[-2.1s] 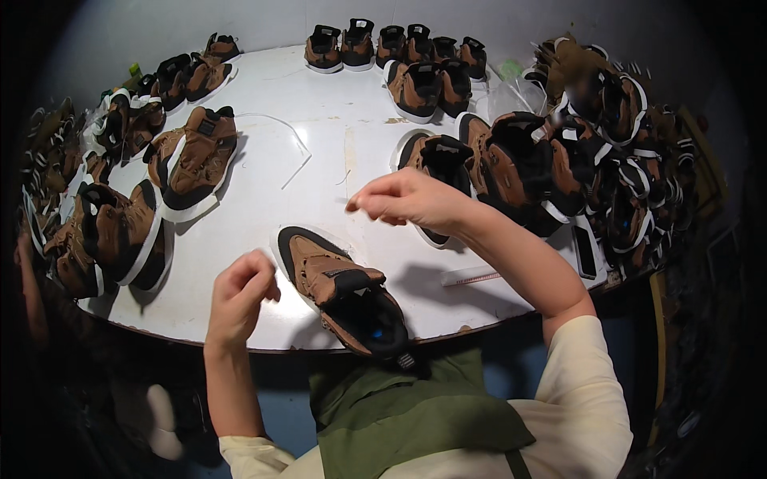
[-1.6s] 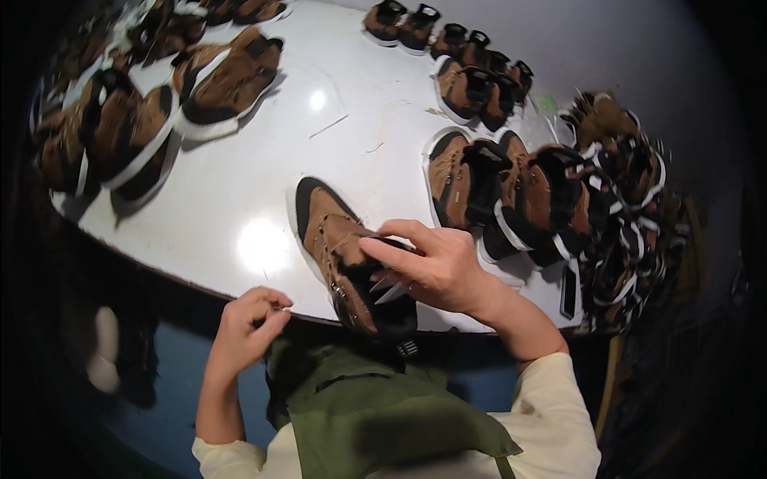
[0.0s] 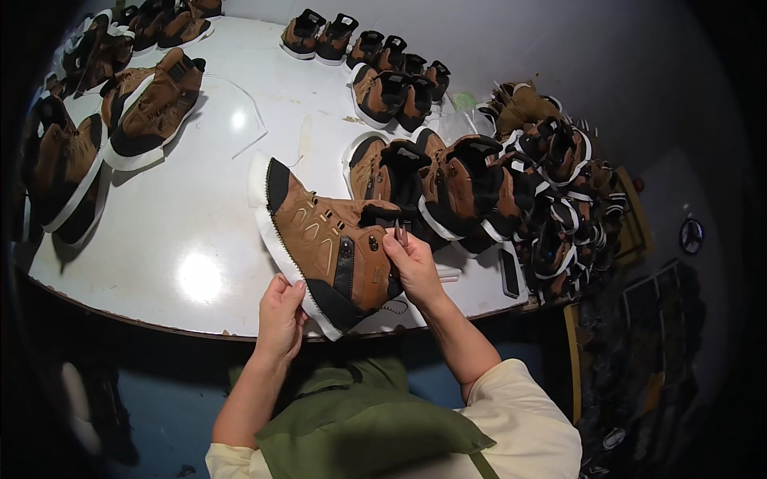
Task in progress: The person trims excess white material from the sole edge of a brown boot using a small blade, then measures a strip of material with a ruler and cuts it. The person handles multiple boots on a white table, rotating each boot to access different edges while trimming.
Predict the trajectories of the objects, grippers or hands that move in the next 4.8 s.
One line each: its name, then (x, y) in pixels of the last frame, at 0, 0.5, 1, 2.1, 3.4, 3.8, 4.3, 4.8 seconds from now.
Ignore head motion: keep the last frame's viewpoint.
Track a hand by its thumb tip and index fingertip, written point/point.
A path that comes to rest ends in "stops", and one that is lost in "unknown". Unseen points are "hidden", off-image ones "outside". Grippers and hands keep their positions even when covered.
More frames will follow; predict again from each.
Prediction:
brown and black boot with white edge: (326, 249) (323, 250) (324, 253) (319, 228) (292, 199) (280, 202) (284, 198) (282, 173)
small metal thread snips: (400, 235) (404, 239) (409, 239) (392, 183) (354, 134) (305, 127) (296, 111) (330, 216)
left hand: (298, 281)/(302, 270) (309, 283)/(314, 277) (329, 302)/(328, 288) (316, 291)/(312, 266) (292, 252)/(258, 210) (224, 223)/(245, 215) (230, 226)/(252, 208) (218, 214)/(249, 189)
right hand: (386, 235)/(372, 243) (388, 242)/(373, 240) (396, 241)/(377, 239) (372, 180)/(364, 196) (315, 154)/(308, 148) (277, 146)/(280, 144) (268, 125)/(275, 132) (346, 206)/(329, 190)

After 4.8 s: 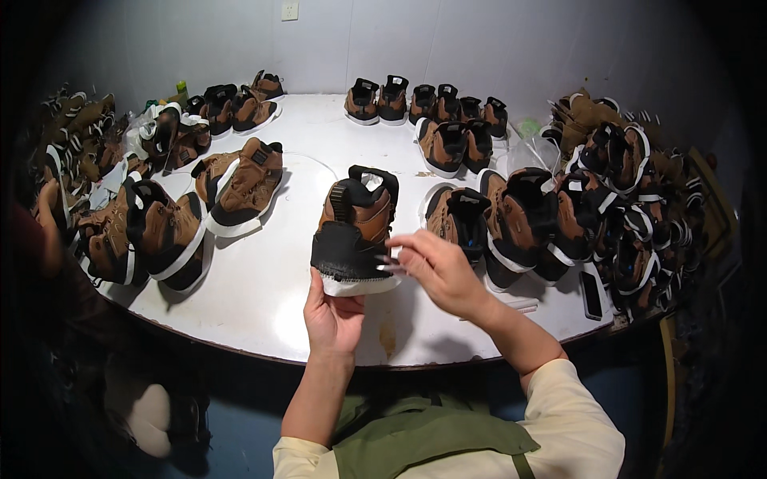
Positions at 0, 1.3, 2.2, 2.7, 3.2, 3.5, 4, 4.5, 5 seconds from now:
brown and black boot with white edge: (356, 234) (374, 232) (375, 230) (364, 231) (320, 236) (316, 244) (327, 237) stops
small metal thread snips: (391, 263) (380, 277) (382, 275) (403, 248) (332, 171) (291, 198) (313, 186) stops
left hand: (309, 268)/(331, 248) (329, 271)/(349, 252) (336, 271)/(354, 259) (321, 269)/(338, 256) (272, 273)/(282, 265) (263, 274)/(276, 268) (293, 274)/(296, 268) (298, 278)/(296, 271) (296, 285)/(296, 266)
right hand: (401, 254)/(390, 244) (397, 280)/(395, 273) (402, 279)/(401, 271) (407, 248)/(405, 240) (323, 187)/(316, 176) (277, 216)/(290, 203) (293, 210)/(321, 194) stops

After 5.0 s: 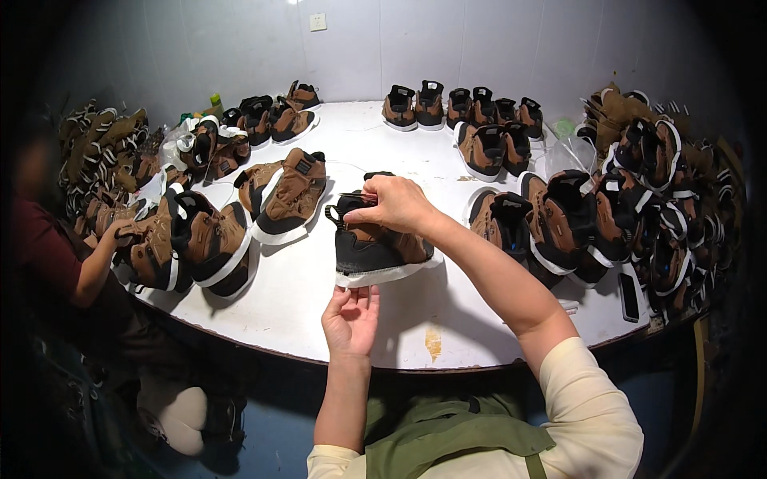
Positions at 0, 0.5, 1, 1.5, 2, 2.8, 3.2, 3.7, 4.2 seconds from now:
brown and black boot with white edge: (376, 244) (375, 244) (373, 246) (369, 251) (371, 254) (388, 243) (392, 244) (390, 244) (385, 246)
small metal thread snips: (363, 198) (364, 201) (362, 203) (355, 212) (357, 215) (408, 200) (414, 201) (419, 230) (404, 238)
left hand: (346, 291)/(345, 272) (341, 287)/(340, 276) (342, 288)/(338, 281) (335, 293)/(332, 283) (334, 293)/(334, 281) (361, 284)/(372, 270) (372, 289)/(378, 275) (388, 295)/(389, 282) (368, 281)/(383, 270)
right hand: (347, 221)/(373, 206) (346, 223)/(371, 209) (344, 224)/(370, 209) (338, 231)/(363, 213) (340, 233)/(366, 215) (389, 215)/(395, 206) (395, 216)/(400, 209) (402, 240)/(415, 222) (388, 247)/(404, 226)

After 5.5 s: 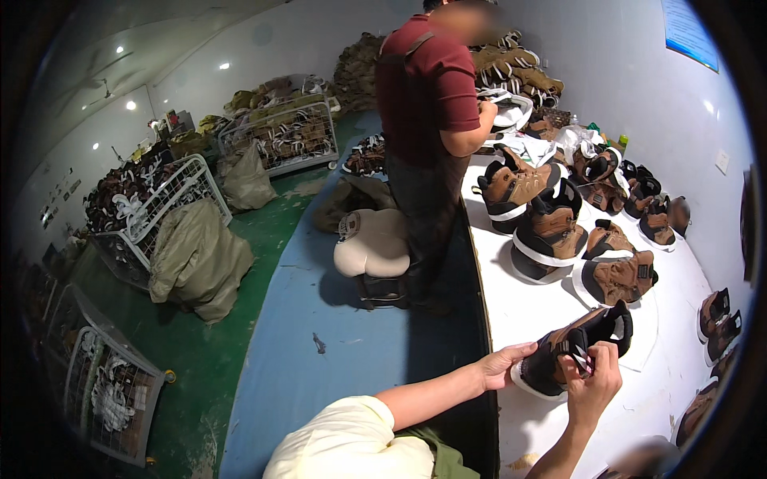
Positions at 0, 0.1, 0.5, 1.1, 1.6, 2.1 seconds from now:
brown and black boot with white edge: (569, 350) (571, 353) (571, 347) (591, 338) (602, 346) (607, 350)
small metal thread snips: (580, 360) (582, 363) (562, 360) (614, 363) (627, 373) (603, 401)
left hand: (534, 343)/(550, 348) (533, 346)/(548, 350) (521, 350)/(541, 347) (532, 345)/(552, 325) (551, 391)/(564, 343) (538, 347)/(559, 343)
right hand: (560, 354)/(590, 357) (558, 357)/(588, 358) (559, 365)/(579, 348) (599, 345)/(614, 343) (614, 353)/(623, 351) (600, 380)/(624, 371)

